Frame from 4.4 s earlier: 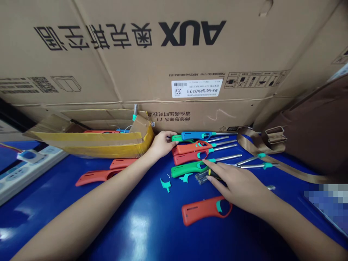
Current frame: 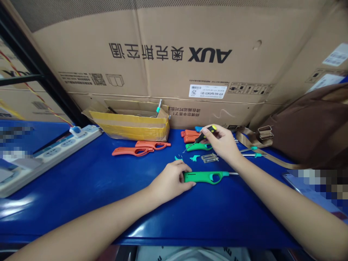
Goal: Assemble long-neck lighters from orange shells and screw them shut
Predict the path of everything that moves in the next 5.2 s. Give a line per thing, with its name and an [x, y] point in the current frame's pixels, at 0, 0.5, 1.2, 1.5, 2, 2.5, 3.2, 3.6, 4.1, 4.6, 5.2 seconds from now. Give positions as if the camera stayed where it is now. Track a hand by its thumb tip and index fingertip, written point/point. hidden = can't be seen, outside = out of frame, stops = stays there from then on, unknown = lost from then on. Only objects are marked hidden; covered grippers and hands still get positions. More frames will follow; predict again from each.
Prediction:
green long-neck lighter: [211, 177] [219, 176] [219, 176] [219, 176] [219, 176] [219, 176] stops
black and yellow screwdriver: [200, 138] [218, 151] [219, 155] [219, 155] [219, 156] [219, 161] [220, 164] stops
left hand: [194, 185]/[193, 176] [199, 177]/[196, 168] [197, 175]/[198, 179] [197, 176]/[198, 180] [198, 179]/[199, 182] [197, 182]/[199, 185] [200, 188]/[202, 176] stops
right hand: [201, 129]/[201, 134] [232, 132]/[223, 142] [232, 136]/[224, 146] [232, 136]/[224, 146] [231, 137]/[223, 147] [229, 144]/[222, 151] [227, 153]/[222, 156] [225, 157]/[220, 158] [224, 160]/[219, 161] [220, 159]/[219, 147] [216, 163]/[218, 145]

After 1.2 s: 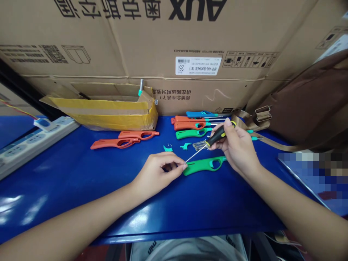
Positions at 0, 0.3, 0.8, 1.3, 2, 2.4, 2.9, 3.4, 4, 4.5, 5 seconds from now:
black and yellow screwdriver: [209, 142] [209, 143] [209, 144] [208, 149] [208, 154] stops
left hand: [186, 166]/[186, 170] [186, 167]/[187, 171] [187, 169]/[188, 172] [184, 174]/[187, 177] [190, 178]/[192, 165] stops
right hand: [224, 119]/[216, 131] [224, 119]/[215, 132] [223, 120]/[215, 133] [220, 128]/[212, 137] [216, 140]/[211, 144] [214, 145]/[208, 146] [213, 149]/[208, 149] [208, 147]/[208, 133] [204, 152]/[207, 130] [212, 148]/[208, 124] [209, 152]/[207, 131]

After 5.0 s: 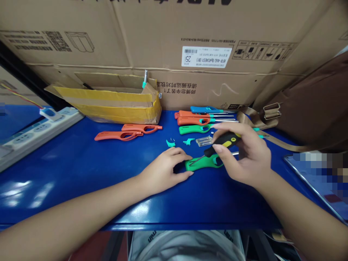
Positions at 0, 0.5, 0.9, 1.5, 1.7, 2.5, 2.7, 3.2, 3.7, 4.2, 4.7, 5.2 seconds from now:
right hand: [214, 147]/[213, 125] [206, 159]/[217, 129] [208, 155]/[213, 129] [215, 146]/[212, 118] [209, 152]/[213, 125] [214, 145]/[214, 118] [212, 144]/[210, 122] [212, 147]/[212, 130] [216, 154]/[217, 125] [222, 146]/[214, 122] [212, 149]/[210, 127] [218, 145]/[212, 116]

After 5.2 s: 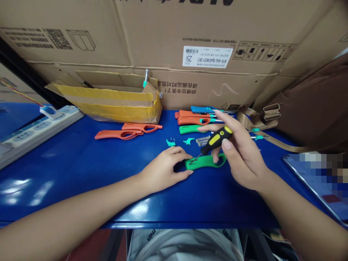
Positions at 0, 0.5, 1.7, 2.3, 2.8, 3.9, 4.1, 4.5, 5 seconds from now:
black and yellow screwdriver: [207, 148] [207, 150] [212, 152] [209, 150] [210, 150] [204, 150] [203, 150] [202, 151] [200, 151]
right hand: [218, 144]/[213, 116] [214, 150]/[211, 125] [212, 152]/[210, 129] [215, 151]/[210, 118] [213, 148]/[205, 125] [209, 146]/[199, 132] [202, 146]/[198, 130] [203, 147]/[197, 130] [212, 145]/[193, 126]

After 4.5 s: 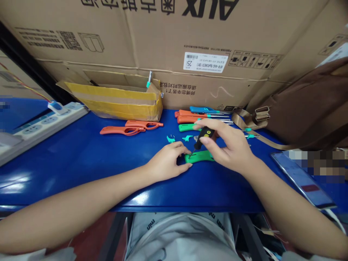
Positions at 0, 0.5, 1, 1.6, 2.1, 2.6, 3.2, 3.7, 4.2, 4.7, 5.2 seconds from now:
black and yellow screwdriver: [199, 144] [198, 143] [201, 143] [200, 142] [202, 142] [203, 143] [202, 145] [202, 143] [202, 146] [204, 143] [207, 147]
right hand: [200, 140]/[195, 125] [207, 138]/[193, 122] [205, 138]/[195, 124] [205, 138]/[195, 124] [209, 135]/[198, 124] [208, 139]/[199, 129] [206, 144]/[195, 133] [211, 138]/[196, 127] [203, 145]/[196, 133] [201, 140]/[202, 130] [203, 144]/[207, 137]

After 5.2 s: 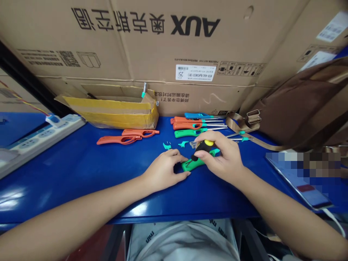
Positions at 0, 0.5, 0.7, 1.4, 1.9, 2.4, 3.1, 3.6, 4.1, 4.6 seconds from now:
green long-neck lighter: [201, 161] [201, 166] [202, 146] [194, 122] stops
black and yellow screwdriver: [198, 153] [226, 137] [231, 131] [223, 134] [221, 136] [213, 139] [217, 128] [197, 132] [190, 135] [191, 135]
orange lighter shell: [117, 140] [117, 140] [117, 140] [117, 140] [117, 140] [117, 140] [117, 140] [121, 138] [117, 142] [159, 179]
left hand: [188, 173]/[188, 163] [187, 170]/[192, 164] [188, 150]/[192, 145] [189, 129]/[190, 119] [190, 131]/[195, 122] [194, 133]/[197, 128] [157, 131]/[157, 128] [119, 143]/[123, 130] [107, 147]/[113, 146] [149, 186]/[152, 182]
right hand: [195, 151]/[198, 144] [235, 106]/[228, 118] [233, 108]/[231, 118] [224, 119]/[225, 123] [222, 121]/[223, 124] [213, 124]/[213, 126] [214, 134]/[214, 127] [200, 135]/[197, 132] [195, 136]/[192, 136] [192, 156]/[188, 155]

